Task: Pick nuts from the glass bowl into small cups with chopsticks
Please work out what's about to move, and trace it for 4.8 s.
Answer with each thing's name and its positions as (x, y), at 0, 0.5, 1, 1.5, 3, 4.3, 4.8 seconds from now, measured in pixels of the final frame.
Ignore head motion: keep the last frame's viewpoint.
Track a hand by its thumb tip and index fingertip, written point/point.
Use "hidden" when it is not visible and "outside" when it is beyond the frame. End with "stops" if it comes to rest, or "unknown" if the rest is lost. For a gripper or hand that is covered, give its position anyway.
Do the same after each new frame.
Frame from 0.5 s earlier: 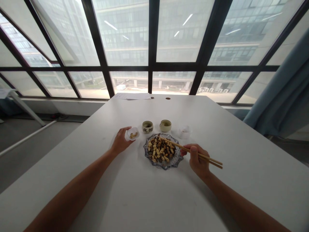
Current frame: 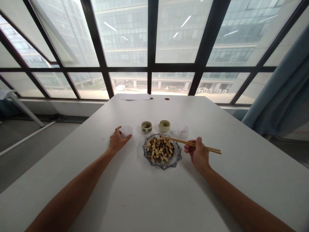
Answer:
pair of wooden chopsticks: (191, 144) (191, 143) (191, 144) (175, 129) (189, 146) (184, 149) (188, 147)
left hand: (130, 135)/(121, 127) (146, 129)/(140, 117) (150, 135)/(149, 124) (150, 134)/(149, 124) (131, 134)/(122, 125) (131, 135)/(124, 127) (131, 135)/(124, 127)
right hand: (200, 137)/(190, 143) (201, 136)/(190, 142) (201, 136)/(190, 142) (174, 124)/(170, 130) (178, 142)/(182, 151) (174, 145)/(177, 155) (178, 141)/(179, 151)

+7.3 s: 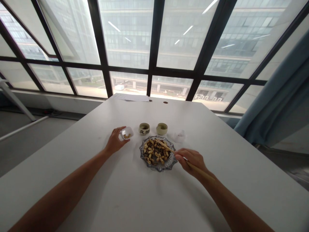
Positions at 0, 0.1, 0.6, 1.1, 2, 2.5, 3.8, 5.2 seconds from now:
pair of wooden chopsticks: (182, 158) (182, 159) (191, 152) (191, 144) (196, 139) (193, 146) (188, 142) (186, 145)
left hand: (129, 139)/(126, 128) (129, 138)/(126, 128) (127, 135)/(120, 126) (142, 129)/(140, 118) (151, 129)/(147, 120) (164, 135)/(165, 125) (136, 130)/(134, 121) (129, 136)/(121, 126)
right hand: (175, 155)/(174, 157) (174, 156)/(172, 158) (184, 143)/(181, 150) (192, 136)/(186, 142) (200, 132)/(193, 138) (188, 141)/(185, 145) (186, 134)/(180, 142) (191, 135)/(188, 143)

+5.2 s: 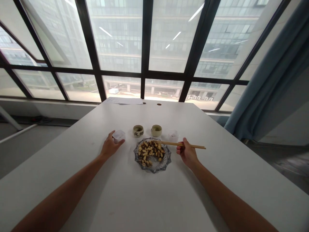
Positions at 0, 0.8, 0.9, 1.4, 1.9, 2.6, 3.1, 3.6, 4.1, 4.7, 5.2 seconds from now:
pair of wooden chopsticks: (180, 144) (179, 146) (180, 146) (179, 146) (180, 146) (183, 146) (184, 145) (182, 144) (163, 141) (171, 147) (176, 142)
left hand: (124, 140)/(115, 131) (124, 140)/(116, 132) (124, 140)/(116, 132) (124, 140)/(116, 132) (124, 140)/(117, 132) (125, 141)/(118, 132) (122, 141)/(114, 129) (143, 134)/(138, 125) (139, 138)/(140, 127) (140, 135)/(136, 125) (127, 138)/(123, 130)
right hand: (183, 135)/(181, 143) (182, 137)/(179, 144) (182, 137)/(179, 145) (183, 137)/(179, 145) (185, 138)/(179, 145) (183, 139)/(177, 144) (185, 137)/(178, 143) (184, 136)/(178, 143) (157, 139)/(156, 142) (166, 136)/(168, 148) (176, 133)/(172, 141)

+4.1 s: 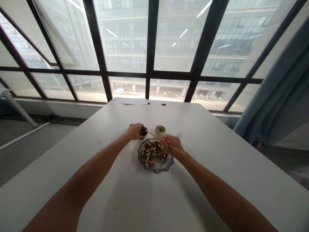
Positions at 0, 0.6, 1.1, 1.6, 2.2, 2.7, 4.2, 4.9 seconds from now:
pair of wooden chopsticks: (166, 142) (174, 148) (180, 143) (174, 149) (179, 148) (174, 153) (174, 154) (174, 151)
left hand: (143, 138)/(144, 127) (144, 135)/(140, 125) (131, 138)/(127, 130) (127, 139)/(118, 130) stops
right hand: (160, 139)/(159, 143) (169, 137)/(171, 149) (179, 134)/(175, 143) (169, 142)/(168, 150) (176, 138)/(174, 149) (166, 147)/(169, 158) (165, 149)/(169, 159) (167, 144)/(168, 155)

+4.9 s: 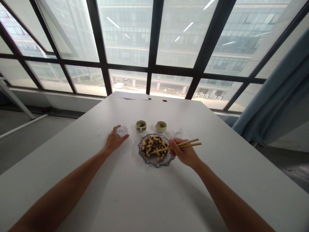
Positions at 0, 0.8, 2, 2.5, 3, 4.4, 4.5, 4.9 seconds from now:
pair of wooden chopsticks: (176, 147) (183, 139) (185, 138) (190, 137) (191, 136) (177, 140) (176, 139) (187, 138)
left hand: (128, 134)/(120, 126) (130, 137)/(124, 127) (129, 134)/(120, 125) (136, 130)/(130, 118) (143, 132)/(146, 119) (126, 129)/(122, 124) (124, 131)/(120, 125) (125, 134)/(117, 125)
right hand: (169, 140)/(169, 150) (186, 129)/(183, 137) (187, 128)/(184, 136) (191, 128)/(184, 136) (195, 126)/(188, 134) (169, 134)/(173, 145) (169, 132)/(172, 144) (181, 130)/(178, 140)

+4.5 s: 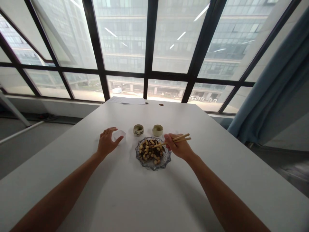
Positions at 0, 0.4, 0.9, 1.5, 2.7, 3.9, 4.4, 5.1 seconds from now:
pair of wooden chopsticks: (171, 142) (181, 140) (180, 144) (176, 145) (184, 137) (178, 139) (180, 139) (182, 147)
right hand: (165, 135)/(167, 147) (175, 133)/(174, 142) (171, 138)/(173, 148) (167, 140)/(170, 150) (185, 127)/(181, 136) (173, 133)/(171, 140) (182, 128)/(178, 138) (189, 139)/(182, 147)

